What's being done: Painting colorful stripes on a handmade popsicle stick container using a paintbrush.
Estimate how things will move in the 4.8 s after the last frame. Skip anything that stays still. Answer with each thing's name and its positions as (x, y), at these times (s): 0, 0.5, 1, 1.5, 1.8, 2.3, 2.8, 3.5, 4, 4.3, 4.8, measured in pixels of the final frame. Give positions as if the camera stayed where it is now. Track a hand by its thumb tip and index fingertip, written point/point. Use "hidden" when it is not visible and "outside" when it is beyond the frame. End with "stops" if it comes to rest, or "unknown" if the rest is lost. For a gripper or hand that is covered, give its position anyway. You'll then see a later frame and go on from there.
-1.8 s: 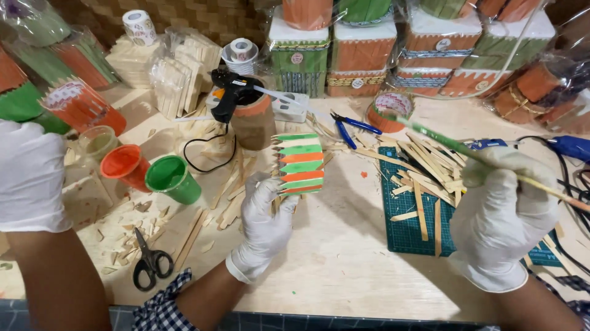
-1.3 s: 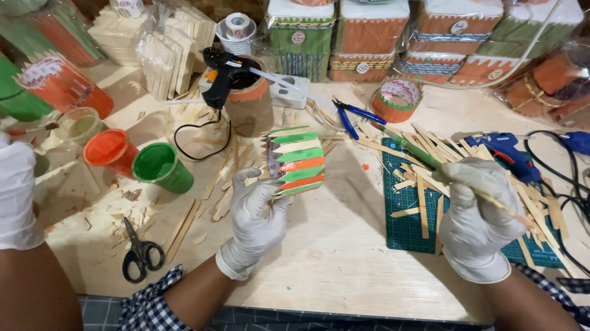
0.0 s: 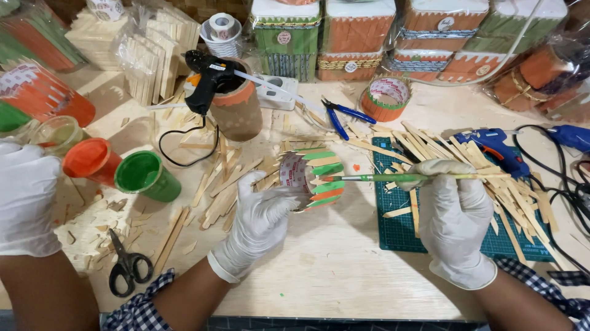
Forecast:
green-handled paintbrush: (413, 177) (409, 181) (405, 182) (407, 185) (413, 185) (412, 188) (421, 189) (420, 189) (417, 190) (419, 193) (430, 192)
right hand: (442, 175)/(430, 169) (436, 182)/(428, 177) (431, 183)/(423, 177) (428, 189)/(425, 182) (438, 189)/(433, 184) (437, 194)/(434, 188) (443, 192)/(438, 189) (446, 192)/(439, 190) (439, 192)/(435, 194) (444, 199)/(435, 196) (452, 194)/(444, 194)

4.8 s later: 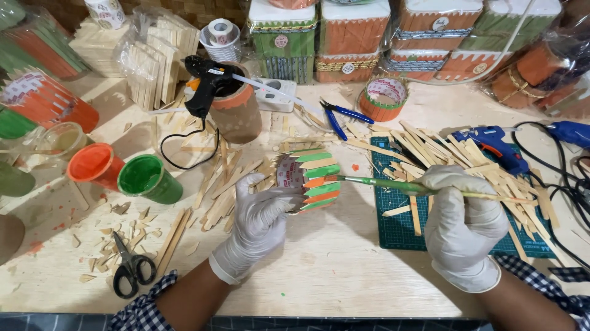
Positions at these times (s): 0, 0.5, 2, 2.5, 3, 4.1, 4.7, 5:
green-handled paintbrush: (426, 189) (432, 188) (432, 185) (438, 190) (440, 192) (435, 189) (427, 190) (431, 178)
left hand: (274, 199)/(300, 200) (272, 203)/(299, 201) (275, 197)/(295, 199) (281, 197)/(295, 202) (279, 197)/(294, 201) (292, 201)/(290, 206) (292, 200)/(291, 205) (288, 198)/(292, 186)
right hand: (447, 191)/(440, 191) (454, 190)/(448, 191) (449, 184)/(440, 183) (454, 190)/(444, 190) (456, 192)/(444, 192) (448, 193)/(435, 187) (440, 195)/(427, 189) (452, 184)/(444, 176)

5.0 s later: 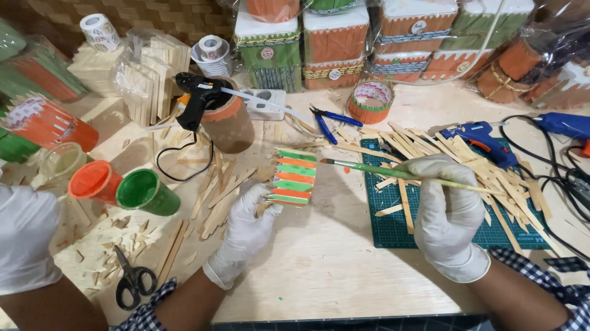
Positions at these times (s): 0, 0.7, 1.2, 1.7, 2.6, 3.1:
green and orange striped popsicle stick container: (294, 178) (304, 186) (306, 188) (307, 189) (304, 188) (281, 182)
green-handled paintbrush: (409, 176) (399, 179) (403, 185) (407, 188) (419, 184) (437, 168)
left hand: (281, 203)/(284, 191) (283, 206)/(290, 202) (284, 207)/(293, 206) (284, 207)/(295, 207) (279, 206)/(290, 205) (266, 212)/(267, 204)
right hand: (429, 180)/(422, 173) (417, 181)/(412, 178) (420, 184)/(412, 183) (421, 183)/(411, 188) (435, 179)/(427, 181) (458, 167)/(451, 167)

